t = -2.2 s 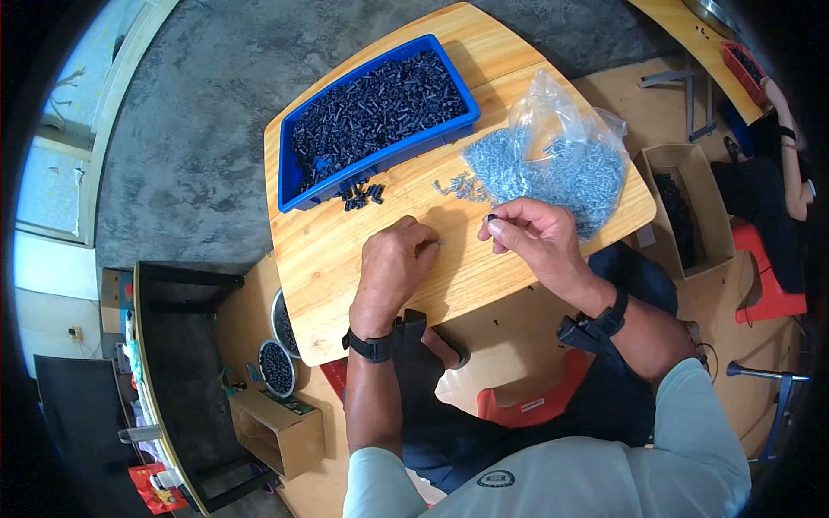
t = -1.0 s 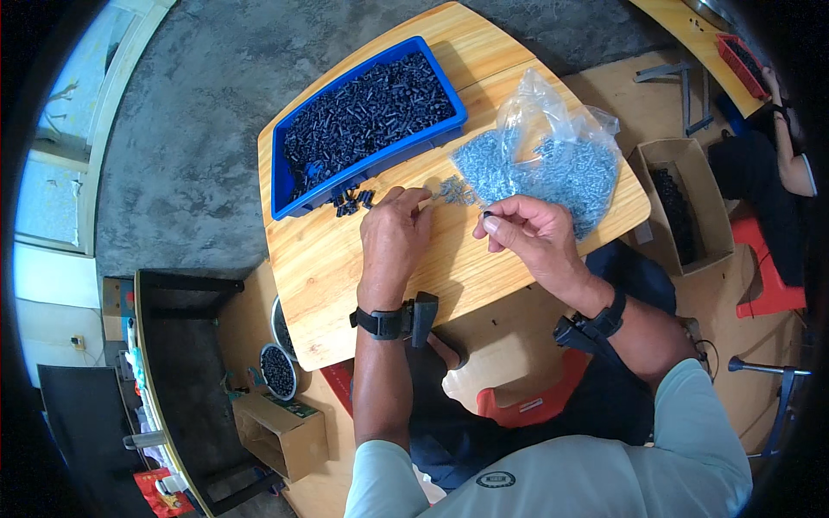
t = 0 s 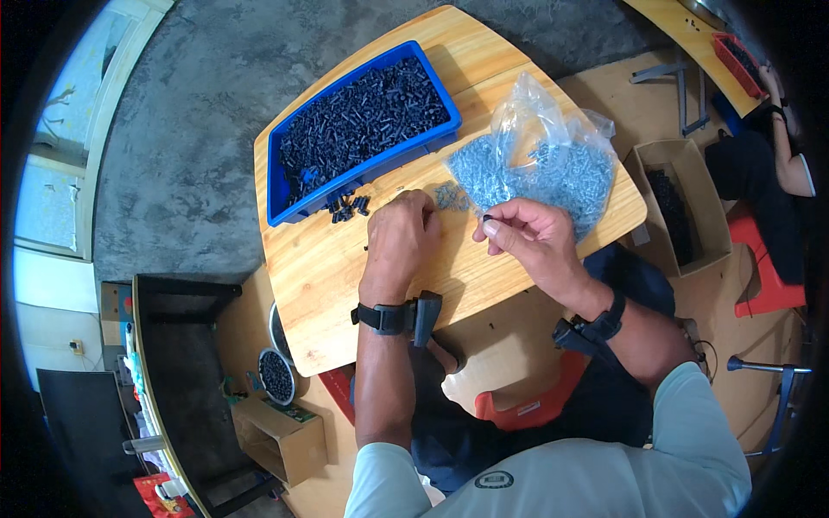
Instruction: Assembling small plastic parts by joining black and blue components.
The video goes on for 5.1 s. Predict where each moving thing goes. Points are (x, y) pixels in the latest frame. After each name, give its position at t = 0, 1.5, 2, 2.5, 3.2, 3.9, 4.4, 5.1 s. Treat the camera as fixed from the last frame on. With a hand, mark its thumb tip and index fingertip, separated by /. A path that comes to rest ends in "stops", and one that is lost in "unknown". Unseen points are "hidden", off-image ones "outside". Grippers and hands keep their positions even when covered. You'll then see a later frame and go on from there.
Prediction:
black plastic sleeve: (487, 218) (468, 241) (464, 247) hidden hidden (468, 247) (466, 249) (454, 259)
black plastic pin: (365, 247) (365, 247) (365, 247) (365, 247) (365, 247) (369, 246) (369, 244) (443, 262)
left hand: (431, 215)/(425, 210) (461, 247)/(460, 239) (454, 256)/(457, 246) (471, 259)/(472, 234) (474, 265)/(470, 248) (364, 252)/(360, 239) (368, 249)/(367, 237) (440, 268)/(445, 256)
right hand: (488, 226)/(480, 222) (471, 254)/(468, 240) (470, 254)/(468, 242) (480, 243)/(471, 242) (480, 253)/(471, 253) (470, 253)/(463, 254) (469, 254)/(461, 256) (461, 267)/(452, 258)

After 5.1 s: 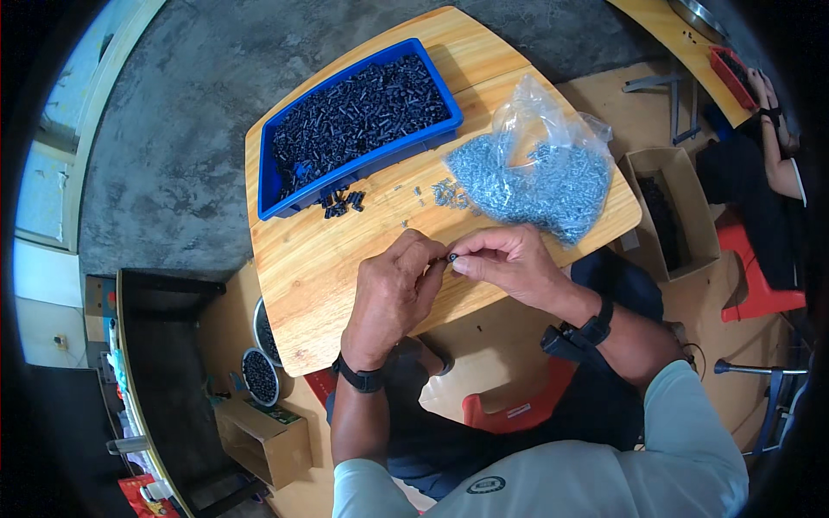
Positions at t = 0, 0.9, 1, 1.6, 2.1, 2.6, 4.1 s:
left hand: (437, 266)/(443, 254) (447, 267)/(444, 255) (447, 267)/(445, 256) (446, 270)/(446, 259) (445, 270)/(450, 259) (442, 264)/(448, 253) (474, 266)/(462, 235)

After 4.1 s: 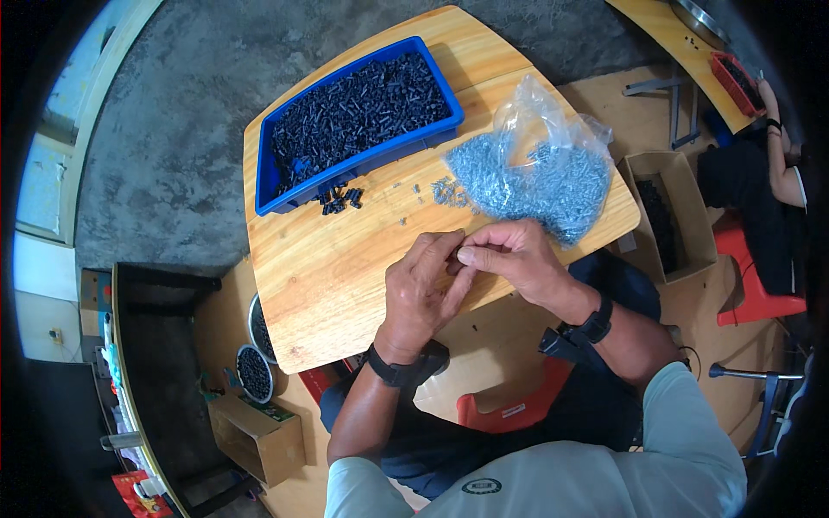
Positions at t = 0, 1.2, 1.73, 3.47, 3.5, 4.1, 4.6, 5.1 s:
left hand: (472, 264)/(461, 233) (476, 283)/(467, 254) (473, 288)/(463, 264) (362, 212)/(357, 205) (366, 206)/(361, 199) (382, 192)/(379, 191) (440, 261)/(428, 260) (351, 218)/(342, 213)
right hand: (463, 253)/(456, 252) (469, 271)/(459, 278) (471, 279)/(468, 290) (429, 302)/(427, 314) (431, 300)/(429, 312) (450, 277)/(445, 291) unknown

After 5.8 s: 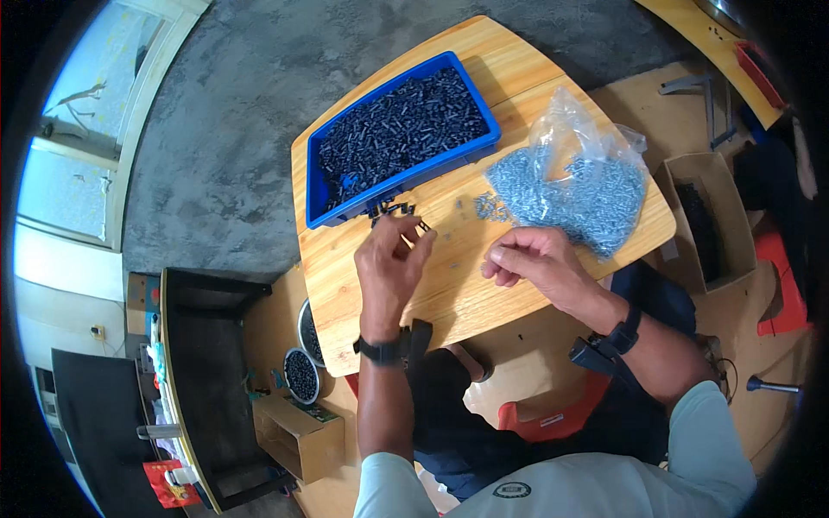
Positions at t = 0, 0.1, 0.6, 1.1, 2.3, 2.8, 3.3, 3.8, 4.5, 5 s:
black plastic sleeve: (424, 227) (457, 246) (485, 252) (511, 257) (507, 325) (508, 345) (516, 342) (509, 345) (502, 304) (501, 298)
small bluish metal spring: hidden hidden hidden hidden hidden hidden hidden (500, 326) (493, 303) (495, 297)
left hand: (430, 236)/(418, 225) (461, 254)/(450, 241) (499, 281)/(492, 266) (456, 276)/(451, 268) (482, 266)/(475, 266) (499, 304)/(494, 299) (502, 333)/(500, 325) (497, 332)/(499, 322) (484, 306)/(484, 301) (485, 298)/(488, 292)
right hand: (496, 250)/(488, 262) (492, 253)/(484, 263) (498, 272)/(490, 275) (515, 264)/(516, 258) (507, 324)/(508, 330) (511, 353)/(509, 349) (520, 348)/(517, 344) (515, 348)/(514, 339) (509, 311)/(506, 302) (507, 306)/(505, 296)

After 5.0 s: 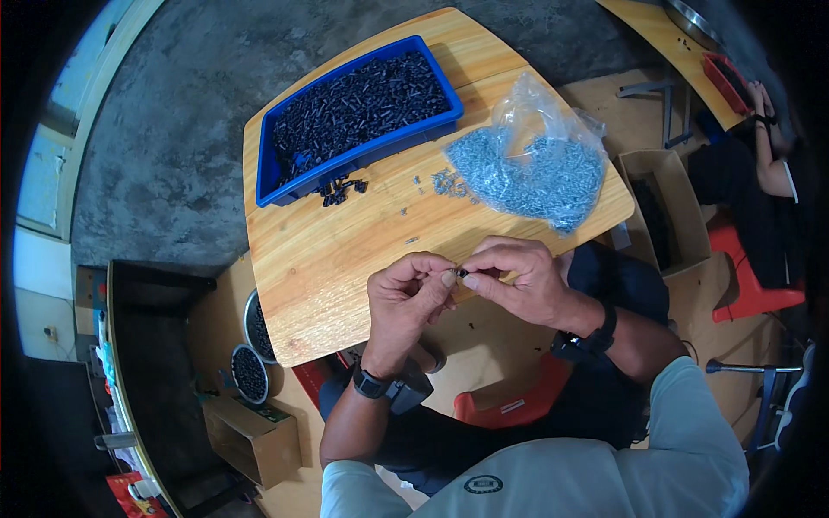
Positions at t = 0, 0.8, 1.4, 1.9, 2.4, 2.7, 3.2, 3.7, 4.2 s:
black plastic sleeve: (464, 273) (464, 276) (468, 270) hidden hidden hidden hidden (459, 253) (451, 255)
left hand: (448, 272)/(449, 267) (457, 278)/(453, 278) (461, 282)/(463, 266) (472, 288)/(467, 268) (470, 285)/(465, 270) (473, 284)/(463, 270) (475, 287)/(464, 279) (353, 229)/(346, 219) (336, 209)/(328, 196)
right hand: (471, 281)/(468, 270) (473, 280)/(468, 271) (473, 277)/(471, 268) (473, 278)/(467, 280) (472, 277)/(463, 279) (475, 277)/(464, 280) (474, 281)/(467, 286) (464, 256)/(458, 261) (453, 259)/(450, 263)

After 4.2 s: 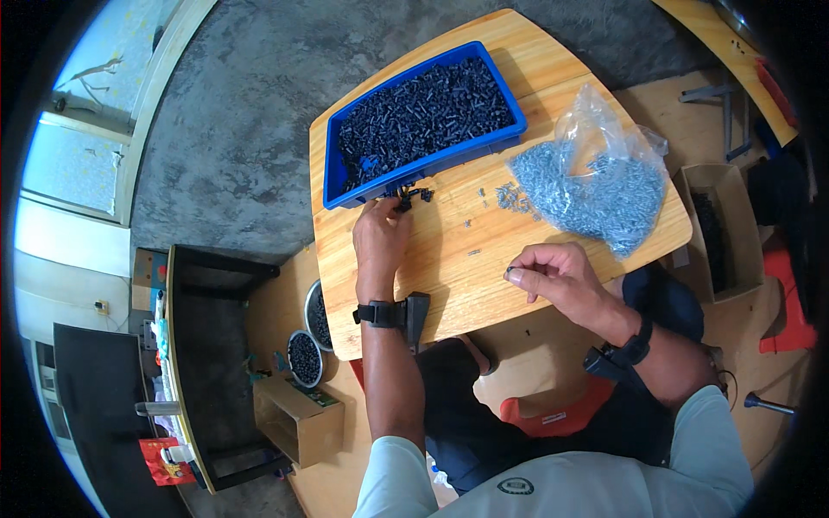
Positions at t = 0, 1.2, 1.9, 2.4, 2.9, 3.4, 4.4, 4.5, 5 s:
black plastic pin: hidden hidden hidden (476, 254) (496, 266) (498, 265) (494, 262) (495, 263) (501, 267)
left hand: (401, 215)/(394, 201) (402, 226)/(400, 216) (400, 227)/(401, 219) (469, 259)/(466, 250) (489, 271)/(492, 262) (496, 273)/(496, 264) (493, 269)/(492, 261) (492, 270)/(490, 259) (500, 273)/(499, 264)

